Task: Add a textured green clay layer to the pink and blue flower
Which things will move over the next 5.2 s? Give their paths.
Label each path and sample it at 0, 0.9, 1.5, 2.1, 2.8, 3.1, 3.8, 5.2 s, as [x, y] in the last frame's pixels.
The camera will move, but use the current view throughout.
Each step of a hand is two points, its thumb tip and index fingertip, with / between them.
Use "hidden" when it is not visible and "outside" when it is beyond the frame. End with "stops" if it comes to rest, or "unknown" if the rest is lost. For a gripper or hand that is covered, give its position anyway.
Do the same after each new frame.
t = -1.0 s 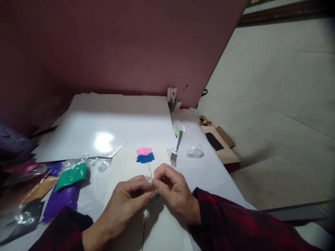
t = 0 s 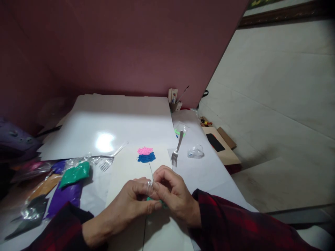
small clear bag of green clay: [152, 195] [144, 186] [152, 177] [151, 176] [151, 176] [152, 177] [151, 178] [149, 179]
left hand: [163, 203]/[166, 206] [148, 176]/[141, 190] [152, 182]/[149, 182] [153, 182]/[153, 179] [151, 180]/[150, 174] [152, 177]/[152, 177] [158, 187]/[152, 182] [153, 184]/[142, 186]
right hand: [155, 184]/[158, 189] [149, 188]/[151, 189] [158, 173]/[160, 179] [156, 173]/[159, 178] [156, 171]/[160, 176] [156, 172]/[159, 178] [157, 171]/[160, 178] [155, 176]/[158, 181]

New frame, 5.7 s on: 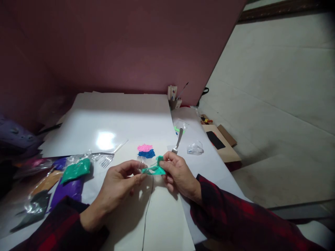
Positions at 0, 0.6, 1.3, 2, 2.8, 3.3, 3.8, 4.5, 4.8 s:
small clear bag of green clay: [153, 166] [150, 168] [150, 171] [155, 161] [155, 166] [153, 169] [155, 171] [156, 168] [163, 157]
small lump of green clay: hidden [139, 174] [138, 175] [134, 158] [132, 165] [131, 169] [132, 166] [132, 163] [133, 162]
left hand: [148, 174]/[144, 168] [150, 177]/[146, 174] [152, 180]/[146, 175] [137, 158]/[140, 158] [144, 164]/[143, 165] [144, 168]/[143, 168] [149, 173]/[149, 179] [145, 170]/[147, 165] [135, 158]/[145, 155]
right hand: [159, 160]/[164, 163] [153, 170]/[157, 166] [152, 173]/[157, 170] [161, 162]/[164, 160] [159, 165]/[164, 163] [155, 168]/[160, 168] [156, 167]/[160, 169] [160, 163]/[162, 168] [168, 156]/[169, 161]

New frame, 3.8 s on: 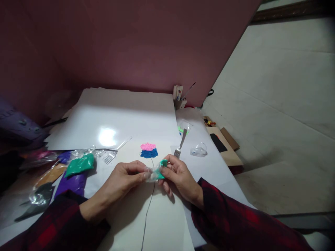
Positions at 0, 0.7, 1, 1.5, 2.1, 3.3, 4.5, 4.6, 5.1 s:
small clear bag of green clay: [158, 171] [159, 168] [166, 157] stops
small lump of green clay: [135, 164] [136, 161] [136, 160] [140, 162] [141, 161] [140, 161] [142, 161] [141, 161] [137, 161]
left hand: [152, 172]/[152, 178] [149, 169]/[150, 164] [139, 157]/[148, 154] [143, 159]/[148, 161] [140, 159]/[148, 155] [141, 158]/[146, 159] [142, 161]/[146, 157] [142, 161]/[146, 158] [135, 154]/[141, 162]
right hand: [160, 167]/[163, 168] [163, 163]/[165, 168] [172, 156]/[172, 162] [172, 155]/[173, 161] stops

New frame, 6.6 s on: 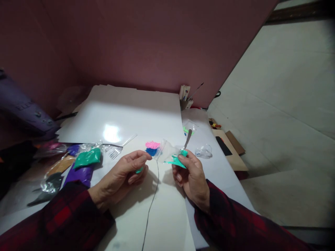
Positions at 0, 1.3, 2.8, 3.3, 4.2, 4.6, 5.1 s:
small clear bag of green clay: [172, 155] [172, 155] [160, 169] [159, 170] [160, 173] [159, 175] [160, 176]
left hand: [147, 157]/[150, 161] [151, 159]/[152, 159] [151, 168]/[156, 165] [155, 168]/[157, 168] [158, 173]/[161, 175] [159, 178]/[159, 177] [159, 179]/[162, 177]
right hand: [179, 155]/[180, 160] [179, 155]/[179, 160] [164, 167]/[167, 170] [163, 168]/[167, 170] [162, 170]/[168, 173] [160, 175]/[167, 173] [160, 172]/[168, 174]

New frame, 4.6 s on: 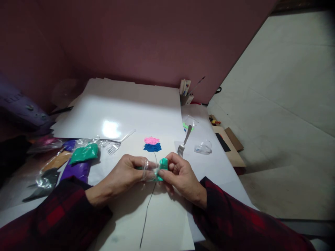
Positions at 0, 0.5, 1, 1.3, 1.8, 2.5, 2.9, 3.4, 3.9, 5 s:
left hand: [157, 174]/[158, 173] [158, 174]/[161, 173] [157, 171]/[160, 175] [158, 173]/[160, 173] [157, 171]/[159, 175] [157, 166]/[157, 173] [157, 170]/[159, 171] stops
right hand: [158, 170]/[166, 169] [159, 168]/[167, 170] [158, 167]/[166, 168] [160, 165]/[167, 166] [158, 167]/[166, 167] [161, 165]/[166, 166] [162, 165]/[166, 166] [160, 166]/[166, 167] [159, 167]/[164, 168] [161, 164]/[166, 165]

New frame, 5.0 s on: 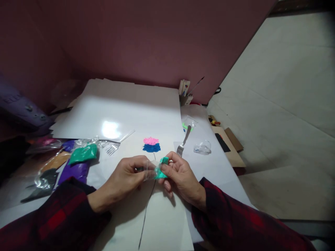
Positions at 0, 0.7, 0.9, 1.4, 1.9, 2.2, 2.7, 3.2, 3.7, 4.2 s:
left hand: [157, 171]/[156, 174] [157, 172]/[157, 173] [155, 171]/[154, 176] [153, 163]/[152, 169] [156, 170]/[153, 176] [153, 161]/[152, 167] [157, 171]/[152, 175] [151, 158]/[147, 163] [154, 171]/[156, 173] [151, 162]/[148, 166]

